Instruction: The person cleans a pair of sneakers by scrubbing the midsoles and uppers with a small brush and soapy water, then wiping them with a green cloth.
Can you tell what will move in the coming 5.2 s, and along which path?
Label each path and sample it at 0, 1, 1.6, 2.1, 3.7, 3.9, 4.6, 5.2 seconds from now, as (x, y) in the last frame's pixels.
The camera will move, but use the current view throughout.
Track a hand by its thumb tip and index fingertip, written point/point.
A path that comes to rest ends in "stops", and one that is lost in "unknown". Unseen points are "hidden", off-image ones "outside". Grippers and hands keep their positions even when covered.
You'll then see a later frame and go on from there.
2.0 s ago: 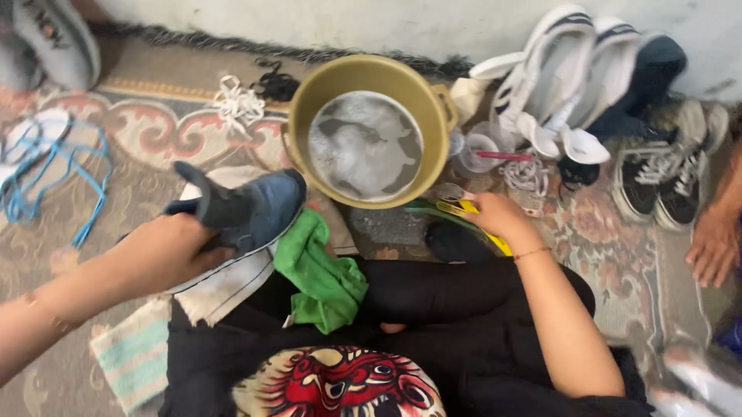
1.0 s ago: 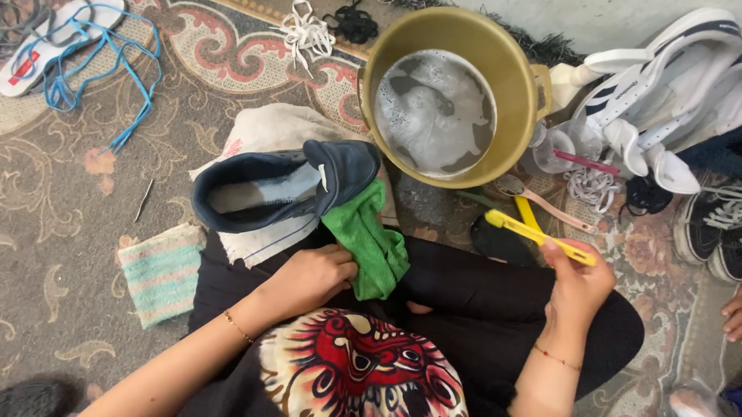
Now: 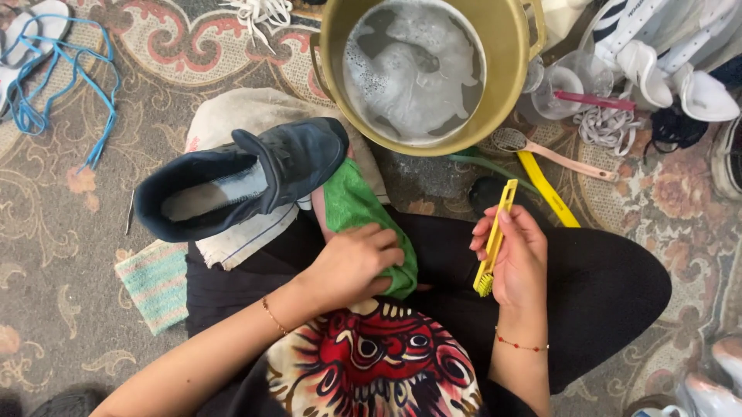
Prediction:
navy New Balance sneaker: (241, 180) (241, 180) (241, 180) (241, 180) (255, 206) (273, 216) (275, 250) (293, 265)
green cloth: (365, 220) (429, 186) (437, 255) (446, 224) (620, 283) (602, 287) (461, 258) (357, 248)
small yellow brush: (496, 237) (428, 262) hidden hidden hidden hidden hidden (431, 210)
left hand: (387, 280)/(392, 263) (415, 204)/(407, 198) (426, 243)/(424, 225) (455, 254)/(410, 258) (247, 318)/(220, 281) (266, 306)/(270, 260) (218, 351)/(233, 292) (252, 327)/(280, 300)
right hand: (503, 213)/(490, 212) (423, 251)/(415, 246) (421, 249)/(427, 229) (528, 312)/(600, 276) (729, 313)/(724, 297) (716, 305)/(702, 306) (489, 227)/(483, 230) (370, 212)/(379, 236)

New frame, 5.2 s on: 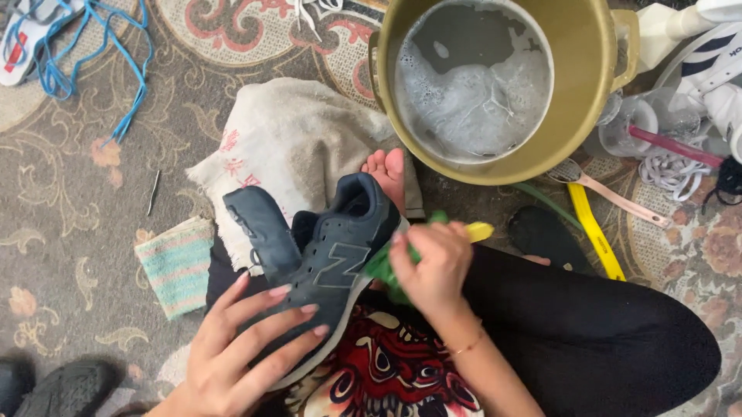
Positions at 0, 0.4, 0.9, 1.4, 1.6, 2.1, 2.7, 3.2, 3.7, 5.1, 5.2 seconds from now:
navy New Balance sneaker: (325, 276) (324, 268) (324, 268) (321, 268) (320, 269) (316, 271) (315, 272) (314, 264) (322, 272) stops
green cloth: (392, 264) (407, 263) (391, 267) (422, 263) (396, 265) (413, 268) (417, 270) (418, 270) (394, 278) (417, 257) (403, 259)
small yellow brush: (475, 233) (483, 220) (477, 228) (501, 222) (477, 225) (483, 222) (490, 220) (488, 215) (487, 238) (519, 235) (496, 244)
left hand: (285, 354)/(314, 324) (277, 337)/(308, 307) (287, 362)/(259, 297) (290, 374)/(265, 295) (279, 358)/(274, 295) (281, 370)/(286, 288) (285, 348)/(287, 289) (281, 334)/(285, 278) (300, 380)/(264, 310) (317, 369)/(271, 297) (318, 366)/(268, 299)
right hand: (408, 225)/(415, 252) (424, 213)/(432, 241) (412, 226)/(418, 251) (437, 205)/(446, 236) (413, 223)/(424, 252) (424, 204)/(433, 235) (426, 213)/(433, 241) (433, 210)/(446, 237) (407, 226)/(423, 257) (410, 231)/(432, 240) (383, 255)/(408, 255)

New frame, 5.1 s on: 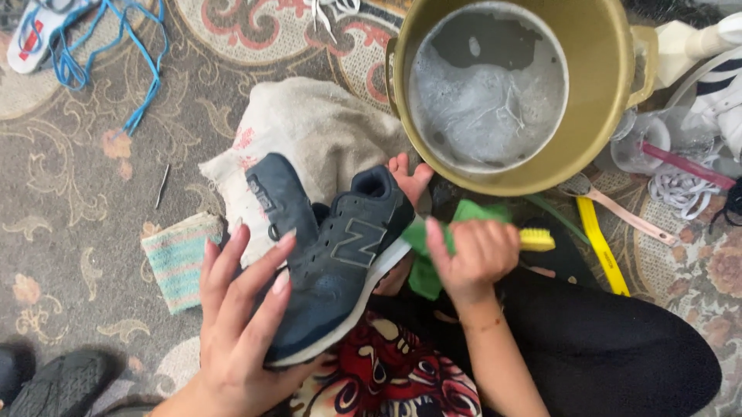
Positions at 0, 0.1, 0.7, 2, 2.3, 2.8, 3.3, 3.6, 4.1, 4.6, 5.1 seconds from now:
green cloth: (427, 257) (413, 259) (403, 275) (400, 285) (401, 283) (396, 290) (409, 275) (396, 281) (391, 290) (386, 309) (388, 290)
small yellow brush: (531, 240) (508, 248) (497, 248) (498, 263) (500, 266) (493, 280) (510, 267) (498, 272) (480, 269) (456, 276) (468, 252)
left hand: (328, 363)/(287, 289) (329, 361)/(285, 291) (330, 359)/(293, 284) (331, 372)/(313, 297) (333, 374)/(324, 301) (332, 381)/(330, 302) (332, 374)/(330, 300) (333, 384)/(329, 299) (330, 363)/(326, 294) (333, 368)/(326, 296) (328, 365)/(323, 293)
right hand: (422, 231)/(443, 241) (394, 253)/(418, 255) (411, 245)/(429, 255) (407, 254)/(428, 277) (410, 254)/(431, 277) (403, 260)/(430, 285) (408, 256)/(427, 277) (394, 267)/(418, 287) (396, 263)/(418, 285) (384, 285)/(401, 300) (383, 275)/(404, 291)

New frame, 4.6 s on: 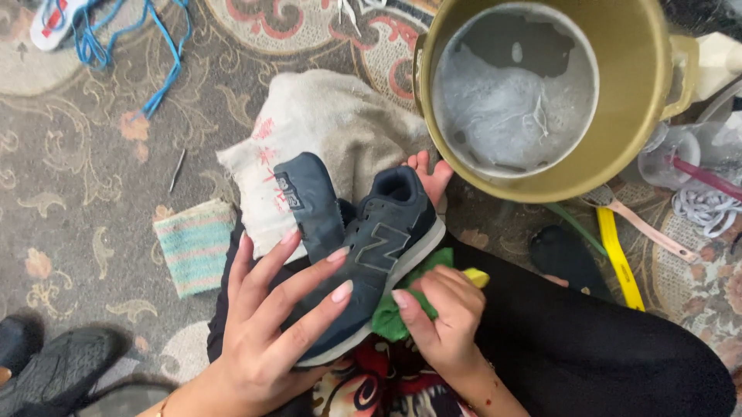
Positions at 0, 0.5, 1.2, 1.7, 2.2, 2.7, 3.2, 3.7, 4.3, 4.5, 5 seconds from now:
navy New Balance sneaker: (365, 261) (360, 255) (363, 259) (351, 263) (351, 244) (357, 239) (313, 227) (324, 271) (336, 292) (359, 298) (366, 303)
green cloth: (400, 307) (403, 288) (422, 291) (416, 296) (417, 293) (394, 300) (454, 277) (454, 273) (459, 270) (453, 264) (428, 242)
small yellow brush: (473, 278) (487, 255) (500, 277) (511, 293) (500, 302) (477, 285) (544, 258) (533, 253) (533, 252) (530, 244) (522, 220)
left hand: (348, 363)/(345, 291) (344, 360)/(342, 287) (347, 368)/(347, 296) (353, 368)/(321, 322) (347, 357)/(353, 328) (348, 359)/(346, 305) (232, 247)/(187, 167) (275, 299)/(152, 209) (295, 330)/(267, 276) (310, 337)/(289, 285) (310, 338)/(328, 281)
right hand: (400, 283)/(415, 298) (400, 273)/(418, 290) (387, 318)/(413, 303) (384, 325)/(418, 314) (361, 351)/(398, 324) (360, 335)/(391, 315) (462, 210)/(486, 245) (451, 209)/(477, 242) (471, 196)/(491, 235) (464, 196)/(478, 226) (448, 204)/(458, 233)

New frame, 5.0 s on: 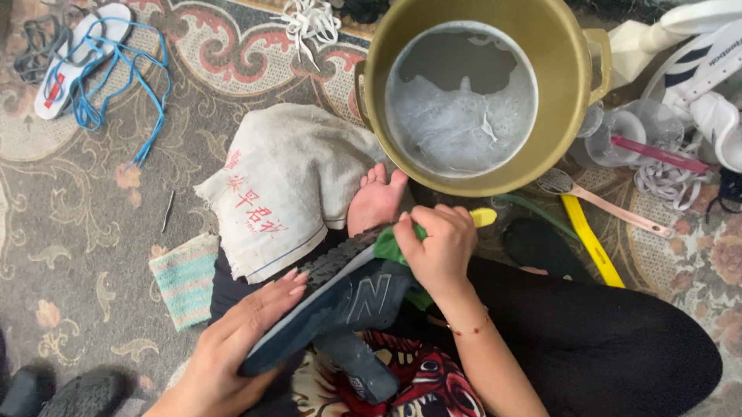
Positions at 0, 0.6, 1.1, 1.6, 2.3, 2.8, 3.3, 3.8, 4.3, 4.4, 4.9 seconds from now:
green cloth: (399, 249) (401, 241) (417, 248) (395, 237) (379, 251) (410, 242) (412, 240) (394, 246) (384, 252) (370, 258) (389, 239)
small yellow brush: (481, 217) (483, 213) (487, 214) (476, 214) (472, 216) (479, 215) (488, 209) (471, 205) (471, 211) (456, 206) (481, 202)
left hand: (287, 345)/(297, 290) (292, 339)/(300, 286) (286, 335)/(300, 282) (288, 340)/(304, 288) (287, 347)/(309, 291) (288, 349)/(303, 296) (281, 342)/(299, 293) (296, 341)/(311, 288) (308, 346)/(314, 288) stops
right hand: (412, 211)/(426, 237) (415, 207)/(430, 232) (426, 199)/(438, 225) (417, 201)/(429, 229) (401, 213)/(416, 241) (420, 209)/(436, 236) (419, 208)/(434, 236) (400, 206)/(423, 237) (393, 215)/(420, 244) (377, 219)/(408, 249) (398, 208)/(419, 235)

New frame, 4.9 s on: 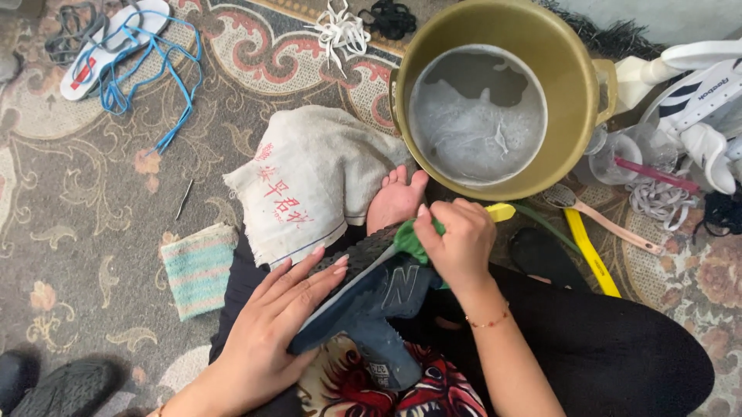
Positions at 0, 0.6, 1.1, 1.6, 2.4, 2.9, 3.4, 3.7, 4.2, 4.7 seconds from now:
navy New Balance sneaker: (369, 298) (373, 304) (373, 317) (370, 354) (349, 234) (354, 258) (364, 286) (362, 286) (371, 299) (377, 289)
green cloth: (410, 241) (399, 259) (387, 276) (409, 235) (417, 306) (401, 323) (484, 341) (437, 383) (475, 351) (449, 364)
small yellow brush: (499, 212) (485, 230) (478, 232) (467, 234) (462, 254) (459, 265) (600, 310) (615, 354) (589, 293) (557, 299)
left hand: (333, 333)/(344, 276) (341, 335)/(353, 280) (351, 334)/(362, 281) (373, 355)/(364, 277) (262, 233)/(289, 240) (358, 380)/(307, 239) (404, 352)/(403, 291) (408, 358)/(429, 310) (404, 366)/(430, 321) (414, 362)/(435, 322)
right hand: (422, 212)/(438, 240) (413, 229)/(437, 262) (399, 244)/(416, 272) (347, 277)/(377, 294) (416, 271)/(424, 216) (362, 343)/(408, 260) (487, 335)/(498, 352) (462, 330)/(479, 365) (476, 318)/(500, 346) (455, 321)/(478, 349)

